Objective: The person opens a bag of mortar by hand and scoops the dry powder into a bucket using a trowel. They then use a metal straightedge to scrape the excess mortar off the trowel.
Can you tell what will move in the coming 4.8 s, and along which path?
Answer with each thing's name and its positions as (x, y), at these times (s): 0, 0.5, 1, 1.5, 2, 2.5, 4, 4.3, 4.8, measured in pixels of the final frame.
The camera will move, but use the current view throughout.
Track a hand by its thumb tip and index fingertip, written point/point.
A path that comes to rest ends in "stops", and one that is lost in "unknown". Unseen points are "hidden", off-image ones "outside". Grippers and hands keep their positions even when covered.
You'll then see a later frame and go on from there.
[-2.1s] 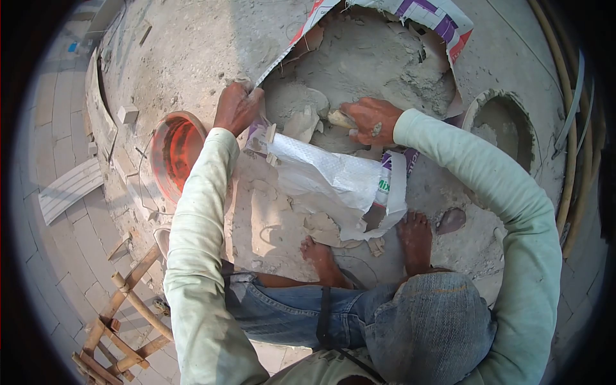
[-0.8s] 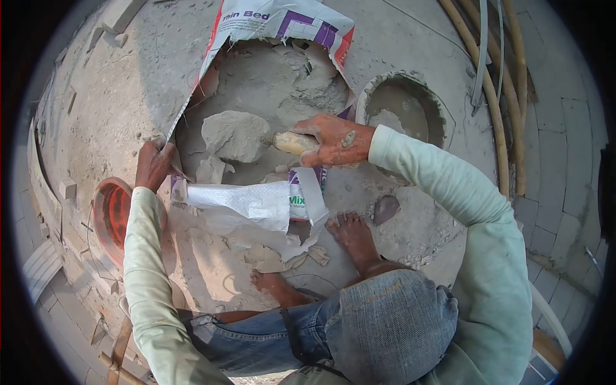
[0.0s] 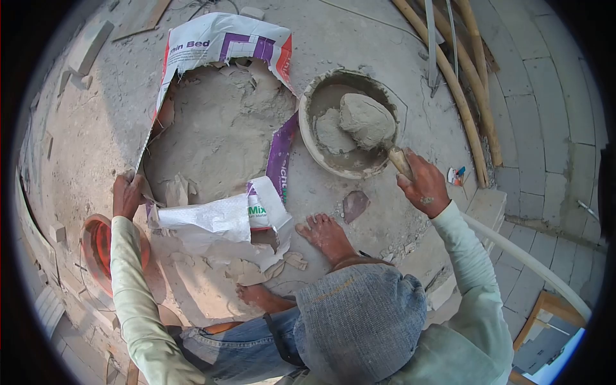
wooden-handled trowel: (381, 138) (398, 108) (203, 136) (184, 152) (190, 186) (189, 193) (380, 130) (402, 110) (239, 113)
torn white and purple mortar bag: (225, 140) (220, 139) (204, 153) (203, 151) (203, 150) (201, 150) (222, 138) (221, 138) (205, 149)
right hand: (402, 177)/(404, 149) (417, 162)/(422, 129) (242, 146)/(233, 124) (212, 161)/(202, 143) (213, 191)/(203, 176) (212, 195)/(206, 180) (408, 167)/(409, 137) (422, 162)/(426, 130) (288, 135)/(275, 101)

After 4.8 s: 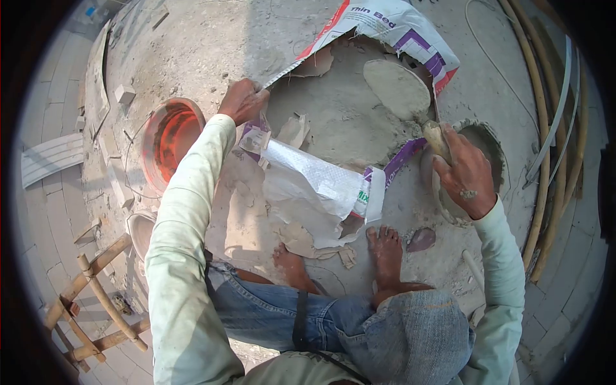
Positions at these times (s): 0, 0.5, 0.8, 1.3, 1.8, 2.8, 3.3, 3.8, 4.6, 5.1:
wooden-handled trowel: (414, 110) (382, 64) (372, 81) (358, 100) (331, 112) (303, 134) (369, 117) (492, 200) (510, 203) (462, 141)
torn white and purple mortar bag: (345, 114) (343, 108) (344, 108) (346, 112) (342, 113) (344, 113) (361, 113) (358, 114) (362, 115) (344, 111)
left hand: (264, 91)/(255, 99) (264, 91)/(254, 98) (264, 89)/(257, 96) (263, 88)/(254, 96) (265, 88)/(256, 97) (265, 88)/(257, 99) (265, 88)/(258, 100) (265, 83)/(258, 85) (265, 81)/(266, 72) (267, 82)/(264, 71)
right hand: (442, 156)/(449, 123) (397, 92)/(400, 74) (383, 108)/(388, 94) (371, 133)/(379, 120) (346, 140)/(352, 126) (326, 152)/(325, 138) (392, 159)/(392, 143) (481, 244)/(487, 223) (494, 245)/(516, 225) (469, 194)/(484, 168)

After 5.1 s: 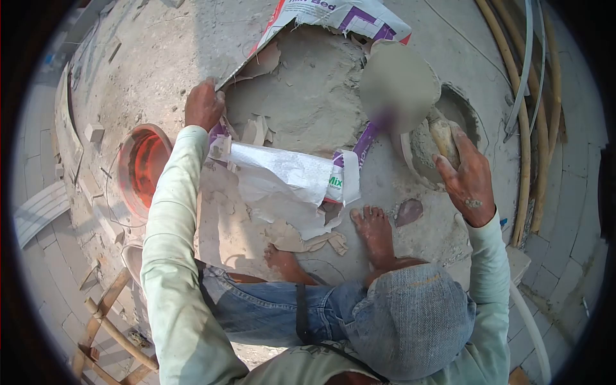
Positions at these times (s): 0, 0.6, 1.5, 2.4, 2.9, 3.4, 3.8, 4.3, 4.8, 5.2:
wooden-handled trowel: (422, 104) (350, 108) (330, 141) (322, 139) (327, 119) (324, 132) (318, 139) (325, 133) (383, 124) (474, 151)
torn white and purple mortar bag: (300, 101) (301, 102) (301, 105) (300, 107) (299, 105) (299, 105) (302, 105) (301, 107) (314, 104) (318, 97)
right hand: (441, 156)/(452, 127) (378, 137)/(376, 113) (362, 162)/(354, 135) (358, 147)/(346, 128) (369, 133)/(357, 111) (367, 144)/(352, 122) (353, 146)/(342, 127) (365, 140)/(352, 128) (434, 163)/(419, 137) (491, 198)/(492, 175)

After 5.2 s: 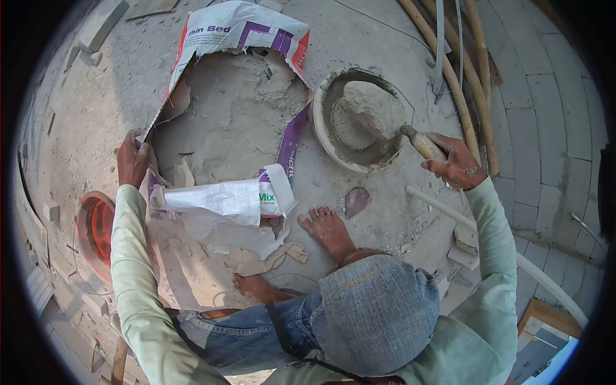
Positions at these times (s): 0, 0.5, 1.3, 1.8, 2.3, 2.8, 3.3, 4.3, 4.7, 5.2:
wooden-handled trowel: (395, 123) (400, 118) (387, 145) (417, 112) (273, 107) (191, 131) (196, 142) (199, 149) (208, 155) (208, 161)
torn white and purple mortar bag: (233, 120) (235, 121) (231, 124) (232, 122) (222, 135) (219, 134) (219, 132) (230, 129) stops
left hand: (144, 142)/(141, 130) (145, 142)/(140, 132) (144, 142)/(138, 131) (146, 142)/(141, 133) (148, 146)/(139, 139) (143, 147)/(137, 129) (144, 144)/(137, 124) (154, 193)/(159, 194) (149, 184)/(156, 183) (147, 191)/(151, 188)
right hand: (425, 163)/(421, 140) (422, 165)/(427, 135) (427, 178)/(416, 153) (448, 154)/(443, 127) (322, 135)/(308, 100) (220, 141)/(212, 122) (230, 151)/(214, 131) (226, 151)/(205, 136) (239, 161)/(224, 145) (235, 167)/(226, 154)

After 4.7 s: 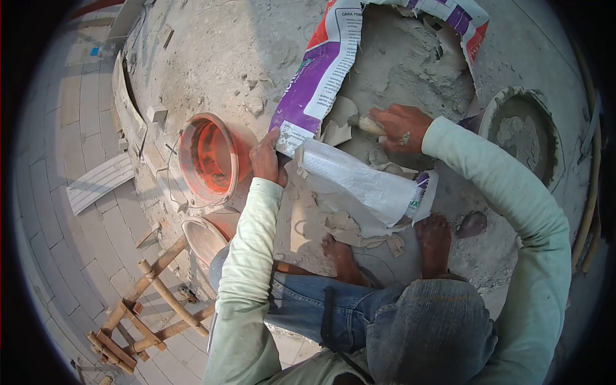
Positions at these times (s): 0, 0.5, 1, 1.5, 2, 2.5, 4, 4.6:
wooden-handled trowel: (352, 119) (351, 126) (377, 123) (472, 171) (548, 186) (564, 184) (560, 191) (548, 190)
torn white and purple mortar bag: (383, 101) (382, 103) (381, 85) stops
left hand: (275, 126)/(283, 127) (271, 130)/(277, 127) (247, 125)/(249, 128) (254, 121)/(254, 128) (255, 120)/(259, 120) (246, 112)/(247, 108) (225, 137)/(232, 120) (229, 140)/(231, 122)
right hand: (384, 140)/(373, 115) (380, 145)/(373, 125) (416, 155)/(412, 130) (492, 236)/(498, 201) (541, 236)/(557, 213) (555, 239)/(571, 214) (554, 241)/(574, 226) (549, 240)/(563, 225)

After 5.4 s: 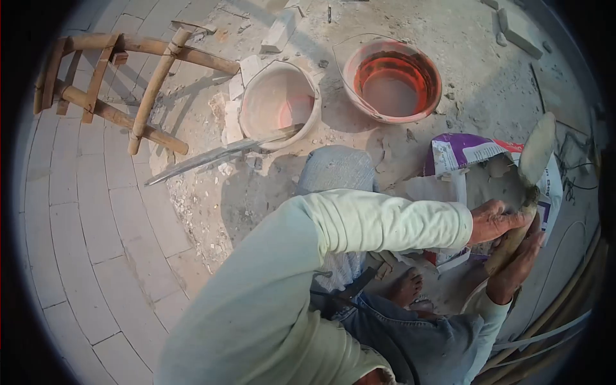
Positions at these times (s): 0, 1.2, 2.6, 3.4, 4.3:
wooden-handled trowel: (529, 191) (329, 9) (103, 99) (554, 271) (509, 306)
long metal straightedge: (221, 154) (221, 154) hidden (525, 365) (465, 336)
left hand: (528, 221)/(518, 220) (347, 14)/(391, 35) (107, 153)/(160, 114) (532, 291)/(528, 294) (494, 316)/(490, 319)
right hand: (537, 234)/(528, 207) (479, 149)/(483, 137) unknown

